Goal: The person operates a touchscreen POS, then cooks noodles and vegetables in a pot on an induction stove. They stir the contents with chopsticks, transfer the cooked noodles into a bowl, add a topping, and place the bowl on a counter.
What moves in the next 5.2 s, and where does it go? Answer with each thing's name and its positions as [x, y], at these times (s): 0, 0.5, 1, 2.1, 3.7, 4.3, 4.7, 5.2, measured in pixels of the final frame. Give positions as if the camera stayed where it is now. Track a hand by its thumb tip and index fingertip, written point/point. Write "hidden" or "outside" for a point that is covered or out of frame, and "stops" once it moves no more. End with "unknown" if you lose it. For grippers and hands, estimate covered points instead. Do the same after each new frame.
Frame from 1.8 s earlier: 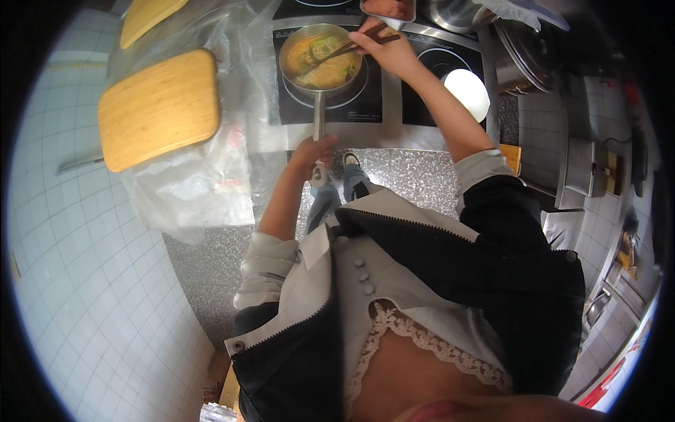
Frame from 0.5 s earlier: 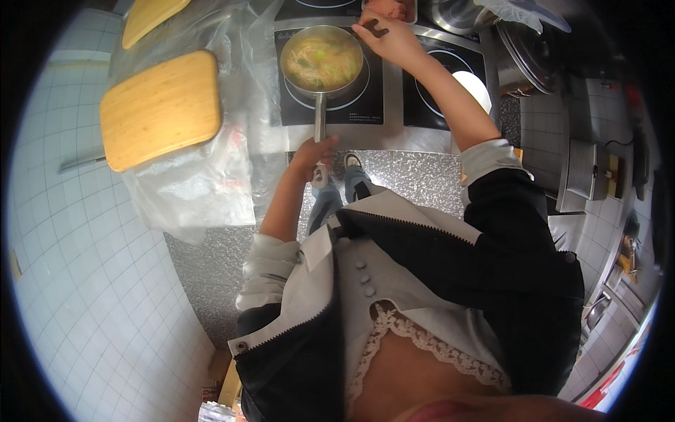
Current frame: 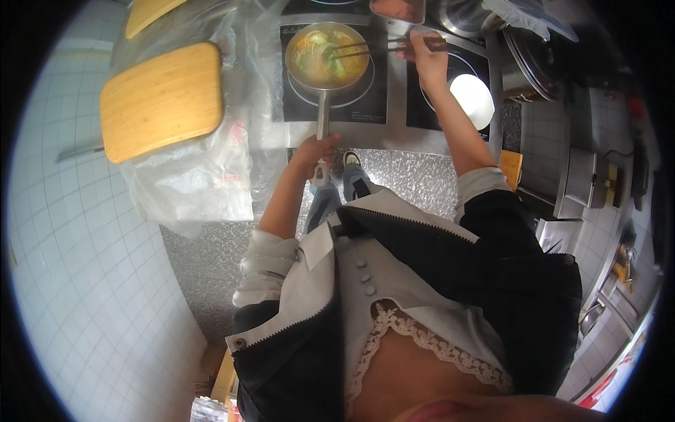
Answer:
long dark chopsticks: [385, 46] [384, 42] [377, 57] [376, 60] [366, 43] [375, 47] [361, 63] [390, 60]
left hand: [339, 137]/[331, 142] [338, 136]/[330, 141] [337, 136]/[330, 142] [338, 136]/[330, 144] [306, 152]/[314, 155] [305, 149]/[308, 148] [307, 148]/[308, 146] [313, 150]/[309, 145]
right hand: [411, 34]/[412, 38] [389, 27]/[389, 33] [378, 60]/[379, 54] [398, 54]/[400, 58] [364, 39]/[367, 38] [385, 32]/[388, 32] [364, 57]/[366, 55] [416, 51]/[418, 53]

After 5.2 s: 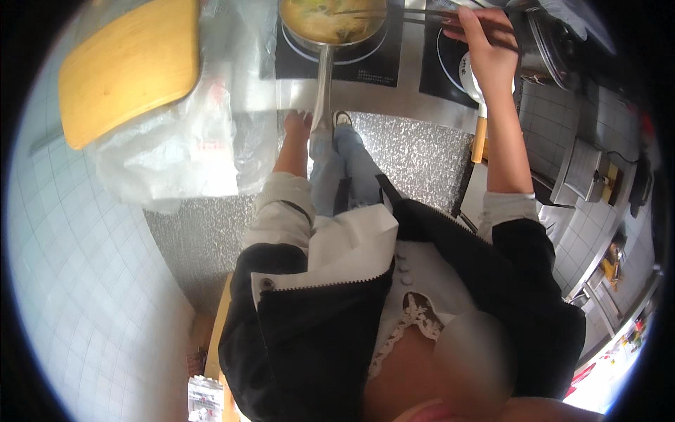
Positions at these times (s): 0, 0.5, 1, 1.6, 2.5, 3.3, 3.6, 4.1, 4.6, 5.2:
stainless steel saucepan: [332, 16] [332, 16] [332, 16] [332, 16] [347, 17] [464, 43] [483, 49] [485, 49] [477, 42] [464, 26]
long dark chopsticks: [424, 17] [436, 53] [414, 65] [413, 60] [405, 44] [538, 85] [575, 103] [558, 123] [542, 121] [532, 118]
noodles with green vegetables: [330, 16] [337, 3] [337, 3] [337, 3] [337, 22] [478, 29] [529, 48] [533, 71] [519, 74] [508, 77]
left hand: [304, 111]/[299, 105] [301, 107]/[297, 101] [299, 103]/[293, 100] [303, 110]/[295, 110] [346, 100]/[334, 100] [437, 128]/[430, 122] [458, 125]/[449, 119] [459, 116]/[454, 115] [452, 112]/[449, 109] [434, 99]/[429, 95]
right hand: [459, 14]/[460, 16] [477, 69]/[477, 68] [435, 72]/[433, 67] [433, 72]/[433, 66] [439, 52]/[436, 56] [565, 117]/[562, 117] [593, 135]/[590, 132] [573, 145]/[570, 143] [558, 142]/[555, 141] [548, 135]/[545, 135]

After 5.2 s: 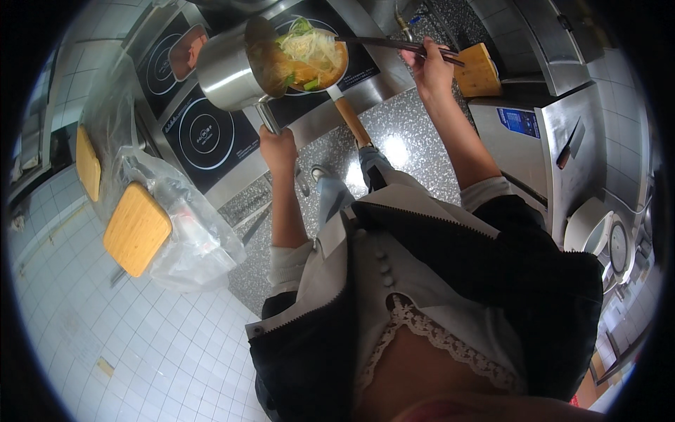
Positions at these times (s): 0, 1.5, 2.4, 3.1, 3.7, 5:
stainless steel saucepan: [242, 65] [242, 51] [241, 52] [263, 39] stops
long dark chopsticks: [388, 43] [373, 42] [356, 3] [340, 23] [358, 23] [380, 16]
left hand: [283, 131]/[279, 132] [271, 127]/[263, 127] [274, 129]/[266, 134] [281, 129]/[274, 129] [284, 127]/[275, 130] [268, 123]/[261, 130]
right hand: [426, 39]/[425, 42] [373, 34]/[384, 35] outside [355, 2]/[358, 7] [364, 7]/[368, 13] outside/[387, 7]

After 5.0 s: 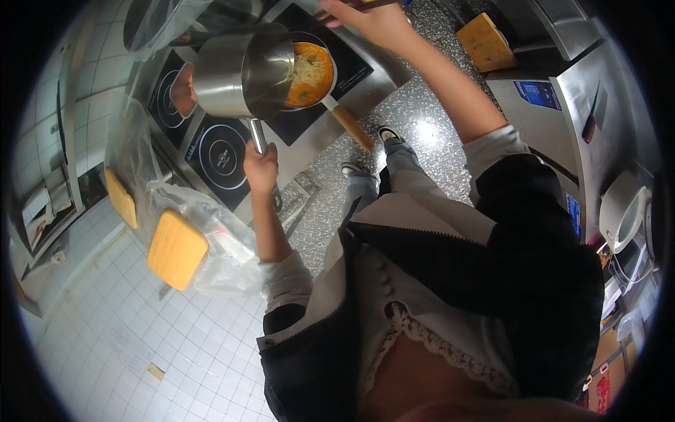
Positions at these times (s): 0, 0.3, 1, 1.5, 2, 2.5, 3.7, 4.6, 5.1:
stainless steel saucepan: [245, 73] [243, 76] [240, 82] [235, 89] [193, 179] [190, 166] [196, 164] stops
long dark chopsticks: [335, 23] [348, 36] [356, 46] [371, 44] [264, 46] [192, 79] [218, 56] [296, 38] [200, 77]
pink luncheon meat slice: hidden hidden hidden hidden hidden hidden [220, 59] [311, 79] [311, 79]
left hand: [272, 145]/[266, 152] [271, 145]/[265, 151] [273, 150]/[266, 158] [274, 154]/[269, 162] [244, 206]/[242, 209] [237, 197]/[234, 200] [237, 194]/[242, 195] [220, 207]/[218, 203] [216, 213]/[216, 209]
right hand: [331, 6]/[340, 11] [359, 14]/[362, 20] [393, 28]/[395, 34] [416, 21]/[416, 25] [306, 17]/[310, 19] [192, 60]/[202, 55] [237, 25]/[247, 27] [327, 12]/[341, 16] [200, 60]/[209, 57]

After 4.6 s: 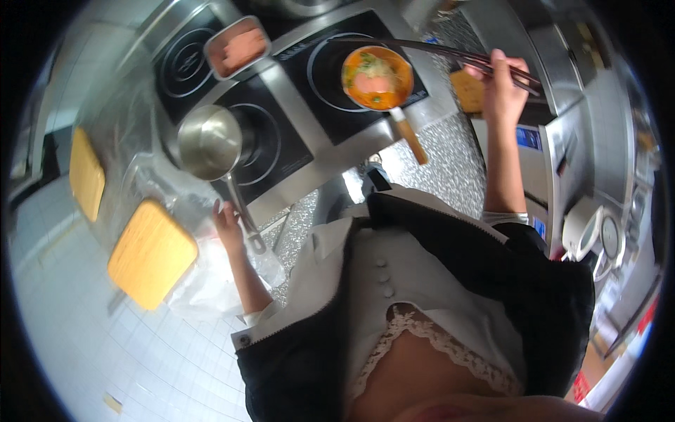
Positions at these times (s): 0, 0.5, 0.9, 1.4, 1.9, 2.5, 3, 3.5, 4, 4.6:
long dark chopsticks: [443, 52] [281, 35] [273, 35] [458, 69] [315, 24] [281, 31] [280, 37] [277, 38] [284, 33] [453, 90]
pink luncheon meat slice: hidden hidden [222, 51] [371, 36] hidden hidden hidden hidden hidden hidden
pink luncheon meat slice: hidden hidden hidden hidden hidden hidden hidden hidden [230, 48] [381, 68]
left hand: [226, 205]/[218, 200] [217, 212]/[213, 208] [213, 208]/[209, 203] [203, 202]/[198, 197] [211, 216]/[203, 211] [205, 225]/[200, 221] [206, 222]/[201, 218] [207, 231]/[202, 227] [204, 227]/[199, 223] [197, 217]/[184, 214]
right hand: [490, 53]/[492, 60] [295, 16]/[304, 19] [290, 17]/[300, 20] [507, 82]/[507, 90] [356, 9]/[364, 15] [287, 16]/[300, 19] [281, 31]/[293, 30] [277, 31]/[288, 30] [309, 16]/[318, 20] [491, 95]/[492, 101]

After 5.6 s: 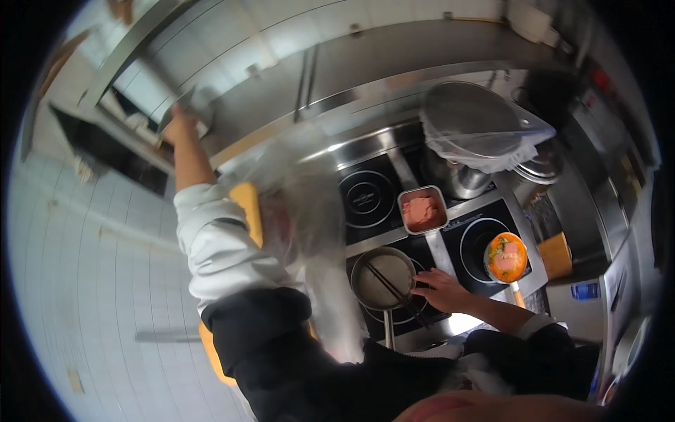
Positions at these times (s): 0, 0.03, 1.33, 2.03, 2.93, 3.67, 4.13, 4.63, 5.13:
metal container of yellow beans: [193, 112] [194, 109] [524, 277] [512, 271] [493, 271] [449, 280] [441, 269] [201, 121] [176, 134]
metal spoon: hidden hidden [533, 300] [528, 283] [540, 264] [529, 259] [466, 268] hidden hidden
left hand: [175, 102]/[183, 110] [176, 102]/[182, 111] [504, 302]/[497, 314] [495, 293]/[489, 304] [476, 283]/[472, 294] [432, 297]/[429, 307] [410, 285]/[405, 297] [165, 137]/[168, 137] [190, 154]/[197, 152]
right hand: [428, 294]/[413, 290] [433, 294]/[419, 288] [539, 301]/[538, 292] [532, 301]/[533, 294] [558, 268]/[552, 264] [534, 264]/[533, 259] [492, 273]/[493, 254] [506, 267]/[507, 258] [508, 306]/[519, 297]

